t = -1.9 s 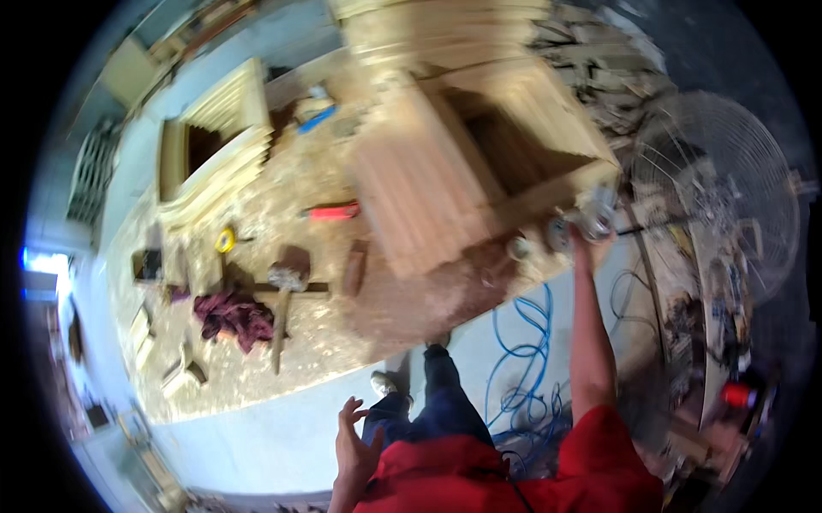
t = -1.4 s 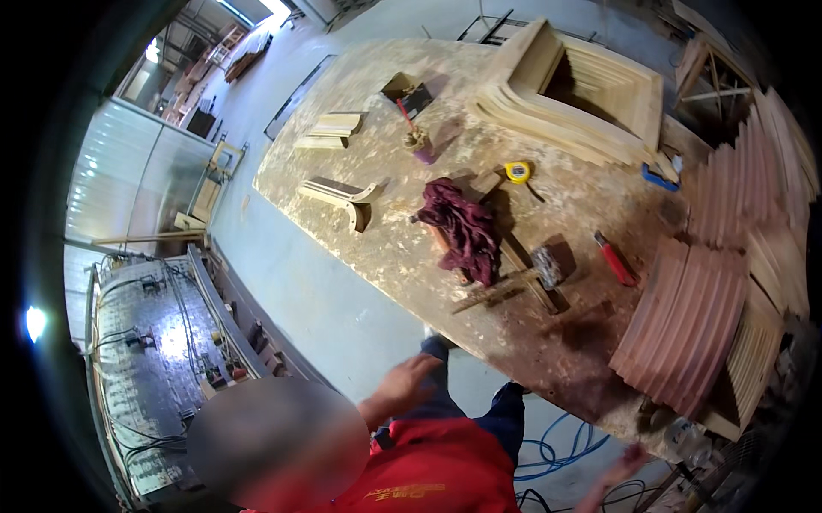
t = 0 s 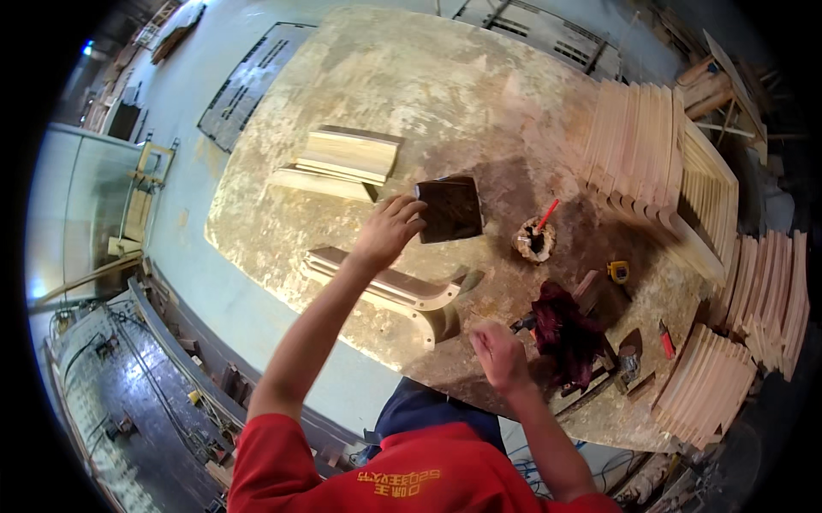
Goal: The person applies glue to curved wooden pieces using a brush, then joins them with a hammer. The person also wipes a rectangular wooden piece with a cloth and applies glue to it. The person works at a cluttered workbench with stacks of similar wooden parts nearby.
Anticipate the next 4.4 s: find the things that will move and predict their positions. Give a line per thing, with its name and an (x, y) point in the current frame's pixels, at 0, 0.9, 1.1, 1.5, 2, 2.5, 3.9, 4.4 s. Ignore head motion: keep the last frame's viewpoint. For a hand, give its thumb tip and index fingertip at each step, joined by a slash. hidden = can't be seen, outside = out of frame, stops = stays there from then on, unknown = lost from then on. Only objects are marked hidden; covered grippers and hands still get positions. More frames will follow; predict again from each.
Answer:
small cardboard box of dowels: (448, 209) (432, 228) (420, 224) (431, 228) (431, 228) (431, 228) (431, 228) hidden
handful of wooden dowels: hidden hidden hidden (382, 253) (362, 281) hidden hidden hidden
left hand: (410, 230)/(420, 225) (400, 259)/(405, 250) (388, 230)/(397, 225) (365, 232)/(389, 228) (357, 270)/(367, 279) (406, 260)/(398, 281) (582, 509)/(581, 507) (623, 478)/(618, 483)
right hand: (478, 337)/(477, 333) (436, 241)/(444, 238) (426, 233)/(425, 229) (420, 281)/(430, 271) (427, 229)/(433, 232) (394, 305)/(405, 291) (605, 512)/(617, 504) (629, 477)/(634, 474)

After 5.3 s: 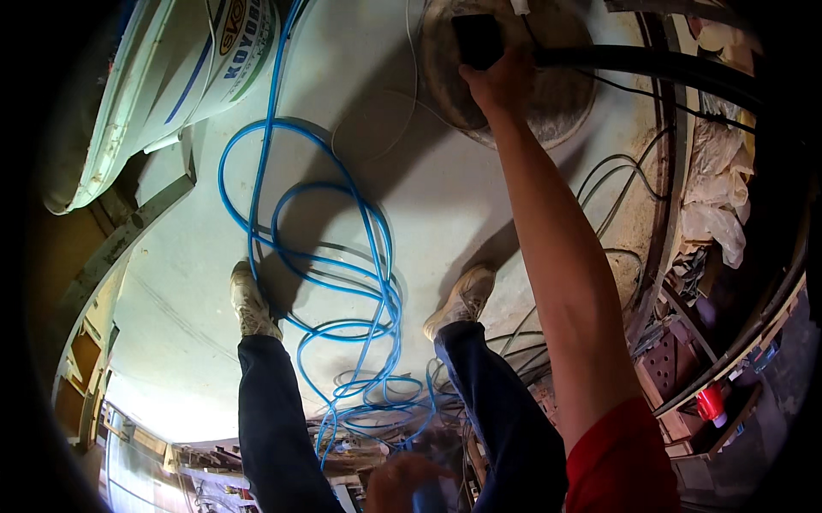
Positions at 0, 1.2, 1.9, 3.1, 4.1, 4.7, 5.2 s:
left hand: (424, 464)/(435, 471) (374, 452)/(392, 455) outside unknown
right hand: (463, 63)/(506, 46) (422, 385)/(428, 357) outside unknown

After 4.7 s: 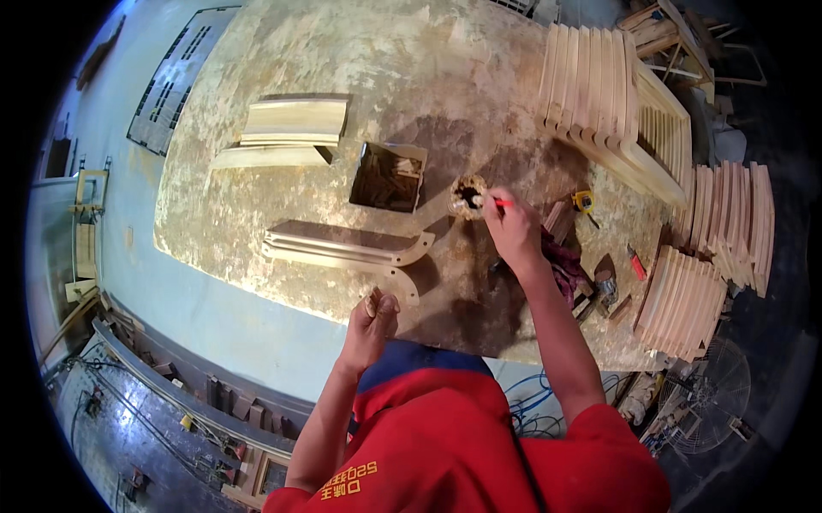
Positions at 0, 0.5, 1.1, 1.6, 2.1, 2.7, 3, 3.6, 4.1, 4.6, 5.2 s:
purple glue cup: (469, 198) (469, 198) (469, 198) (469, 198) (469, 198) (469, 198) (469, 198) (469, 198) (469, 198) (469, 178) (465, 181)
red-handled glue brush: (495, 201) (521, 223) (546, 232) (506, 277) (500, 276) (502, 279) (497, 279) (510, 280) (506, 224) (503, 206) (493, 204)
handful of wooden dowels: (372, 303) (381, 286) (386, 283) (408, 267) (407, 269) (405, 270) (406, 270) (408, 262) (388, 283) (388, 309) (369, 325)
left hand: (388, 298)/(394, 313) (396, 282)/(400, 296) (403, 278)/(405, 291) (425, 265)/(425, 272) (419, 267)/(422, 275) (415, 272)/(418, 268) (415, 274)/(418, 269) (417, 266)/(422, 269) (409, 277)/(411, 286) (409, 303)/(419, 313) (384, 328)/(397, 326)
right hand: (488, 196)/(493, 192) (533, 231)/(532, 223) (558, 233)/(555, 233) (547, 282)/(537, 277) (536, 295)/(528, 288) (548, 297)/(538, 290) (540, 296)/(533, 290) (544, 302)/(541, 296) (495, 223)/(504, 199) (460, 198)/(471, 182) (417, 286)/(418, 275)

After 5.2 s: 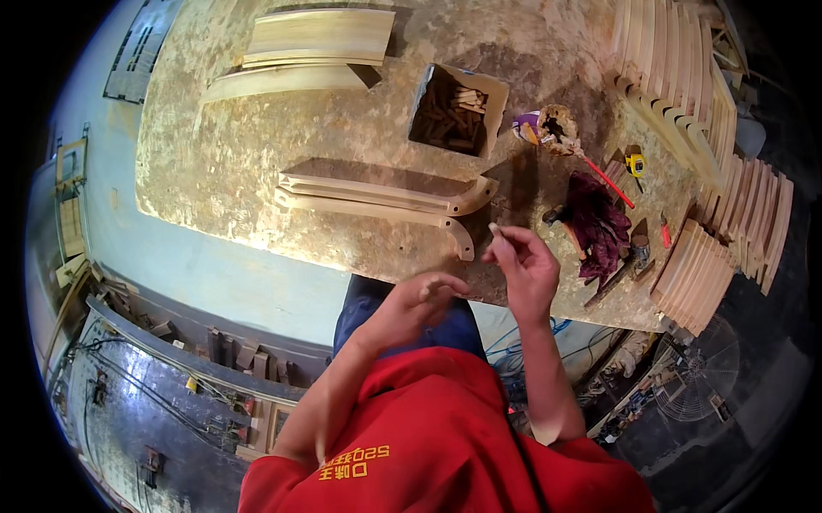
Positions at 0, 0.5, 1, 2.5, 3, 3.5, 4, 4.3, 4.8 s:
handful of wooden dowels: (428, 290) (392, 305) (392, 302) (420, 306) (420, 320) (404, 318) (404, 319) (414, 322) (472, 247)
left hand: (447, 294)/(461, 291) (411, 302)/(428, 304) (412, 297)/(429, 296) (440, 308)/(451, 297) (439, 318)/(443, 314) (421, 312)/(427, 311) (421, 313)/(426, 310) (436, 321)/(440, 300) (455, 323)/(452, 314)
right hand: (490, 247)/(492, 234) (469, 213)/(471, 210) (463, 222)/(469, 211) (459, 277)/(463, 262) (467, 241)/(466, 234) (462, 224)/(461, 222) (456, 213)/(463, 209) (424, 329)/(424, 316) (483, 253)/(479, 245)

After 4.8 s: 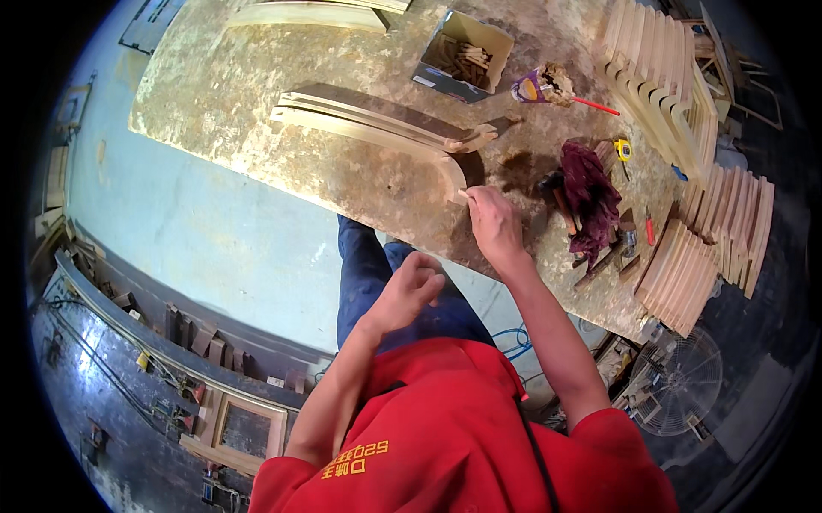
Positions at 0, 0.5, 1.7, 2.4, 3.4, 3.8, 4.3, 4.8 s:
claw hammer with orange handle: (563, 206) (563, 206) (574, 239) (574, 226) (496, 228) (478, 207) (511, 197) (498, 188)
maroon cloth: (590, 199) (590, 199) (553, 177) (582, 174) (563, 169) stops
left hand: (442, 277)/(438, 269) (407, 228)/(403, 218) (390, 142)/(397, 122) stops
right hand: (476, 200)/(472, 193) (462, 201)/(462, 196) (588, 218)/(575, 248) (561, 232)/(560, 236) (493, 245)/(490, 239) (476, 225)/(480, 224) (487, 206)/(487, 207) (486, 202)/(484, 198)

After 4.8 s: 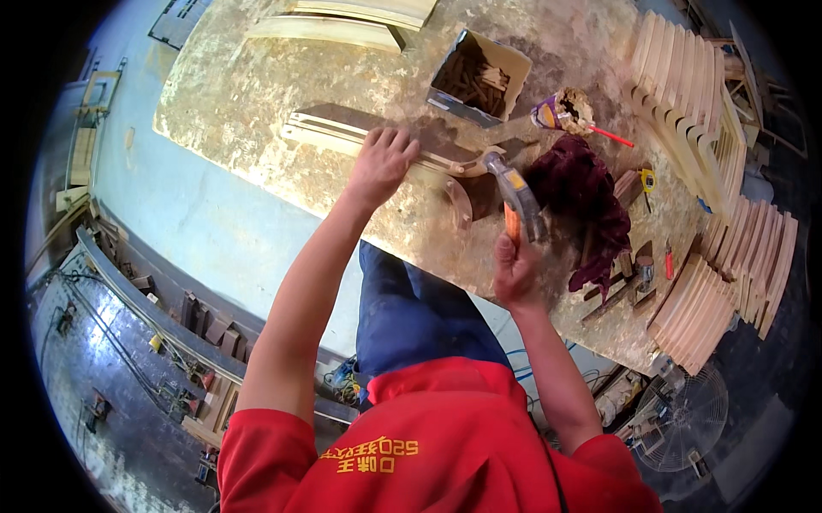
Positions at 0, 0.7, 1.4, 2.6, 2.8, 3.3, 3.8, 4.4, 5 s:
purple glue cup: (563, 112) (563, 112) (563, 112) (563, 112) (563, 112) (545, 138) (435, 94) (461, 87) (461, 87)
red-handled glue brush: (604, 133) (604, 133) (604, 133) (604, 133) (605, 135) (625, 170) (462, 106) (505, 95) (505, 95)
claw hammer with orange handle: (512, 218) (531, 195) (518, 202) hidden hidden hidden (595, 219) stops
left hand: (406, 160)/(415, 146) (402, 156)/(412, 142) (400, 161)/(411, 144) (462, 84)/(457, 87) (533, 145)/(530, 117) (535, 148)/(535, 111) (421, 121)/(404, 75) (288, 189)/(261, 213) (247, 199)/(242, 250)
right hand: (497, 234)/(496, 228) (524, 221)/(522, 221) (520, 224)/(520, 219) (576, 154)/(594, 148) (596, 135)/(602, 130) (611, 159)/(612, 152) (524, 267)/(528, 255) (480, 282)/(482, 265) (477, 296)/(479, 280)

